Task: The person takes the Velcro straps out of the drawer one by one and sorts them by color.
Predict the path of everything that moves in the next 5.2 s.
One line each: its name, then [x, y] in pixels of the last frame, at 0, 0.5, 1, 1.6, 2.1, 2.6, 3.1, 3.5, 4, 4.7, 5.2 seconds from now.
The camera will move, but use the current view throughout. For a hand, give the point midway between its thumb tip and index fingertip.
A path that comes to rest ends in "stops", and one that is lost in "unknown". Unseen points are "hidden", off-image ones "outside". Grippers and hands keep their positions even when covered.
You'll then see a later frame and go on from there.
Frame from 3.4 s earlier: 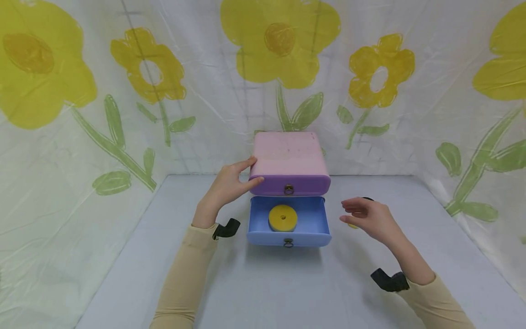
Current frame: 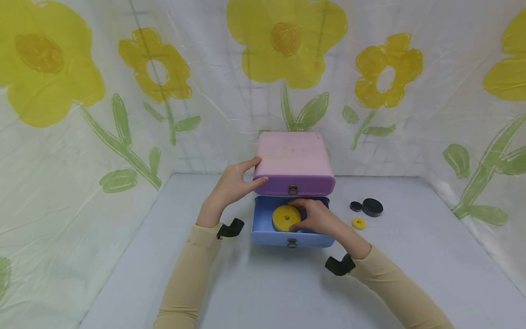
large yellow Velcro roll: [286, 218] [286, 218] [286, 218] [293, 217] [298, 216] [305, 214] [318, 213] [328, 212] [336, 212] [350, 211] [359, 211]
right hand: [285, 218] [285, 219] [284, 219] [289, 218] [294, 217] [302, 215] [315, 213] [325, 212] [334, 212] [348, 210] [357, 211]

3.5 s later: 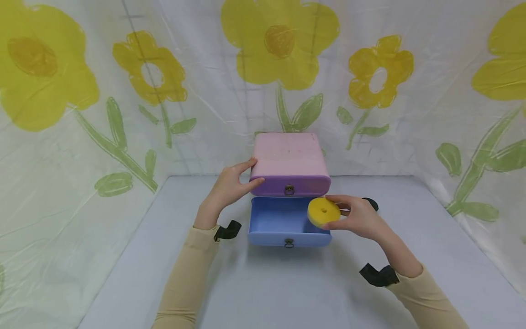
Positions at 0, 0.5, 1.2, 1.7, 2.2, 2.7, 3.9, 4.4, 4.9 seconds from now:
large yellow Velcro roll: [324, 212] [332, 211] [345, 210] [354, 210] [360, 212] [369, 216] [379, 223] stops
right hand: [321, 212] [329, 212] [344, 209] [352, 210] [359, 212] [367, 215] [376, 223] [373, 224] [372, 224]

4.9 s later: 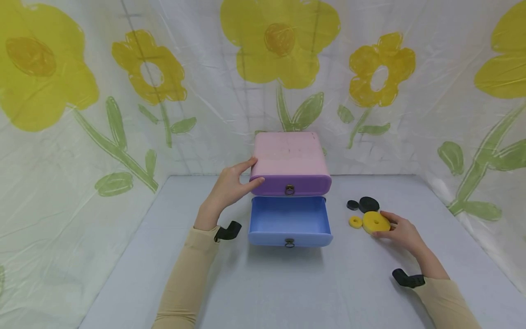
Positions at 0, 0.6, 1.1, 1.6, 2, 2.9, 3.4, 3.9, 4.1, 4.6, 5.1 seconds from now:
right hand: [373, 223] [375, 220] [378, 209] [367, 206] [355, 211] [328, 228] [310, 245] [296, 255] [293, 255] [288, 253] [286, 252]

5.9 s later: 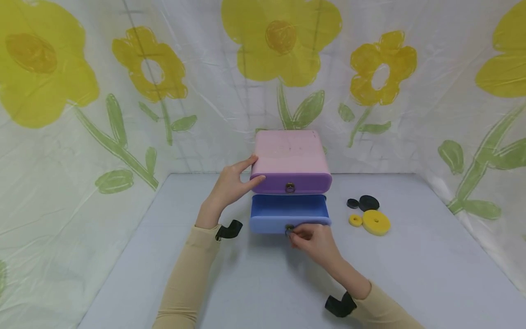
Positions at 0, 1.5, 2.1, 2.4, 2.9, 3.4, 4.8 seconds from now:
blue plastic drawer: [290, 217] [289, 202] stops
right hand: [287, 237] [286, 213] [285, 210] [285, 209] [285, 210] [291, 221] [286, 225]

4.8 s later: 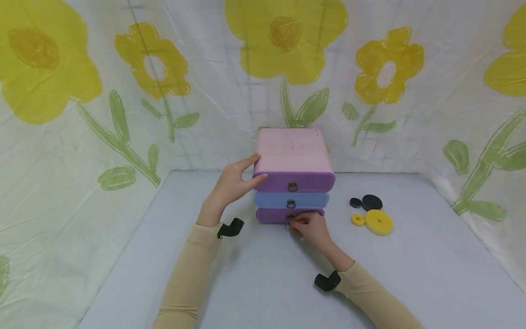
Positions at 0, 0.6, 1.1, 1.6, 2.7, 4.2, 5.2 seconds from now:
purple plastic drawer: [289, 216] [289, 216] [289, 216] [290, 216] [290, 220] [290, 231] [290, 236]
right hand: [289, 224] [289, 224] [289, 224] [289, 224] [289, 232] [290, 251] [291, 259]

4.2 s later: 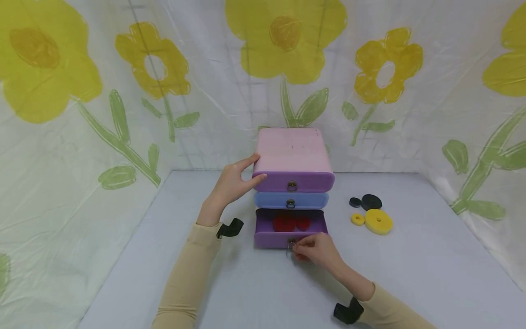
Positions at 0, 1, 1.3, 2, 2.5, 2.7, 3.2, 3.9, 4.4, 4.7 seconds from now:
right hand: [290, 250] [291, 258] [290, 260] [293, 260] [300, 252] [305, 246] [310, 228] [299, 226] [296, 228] [295, 229]

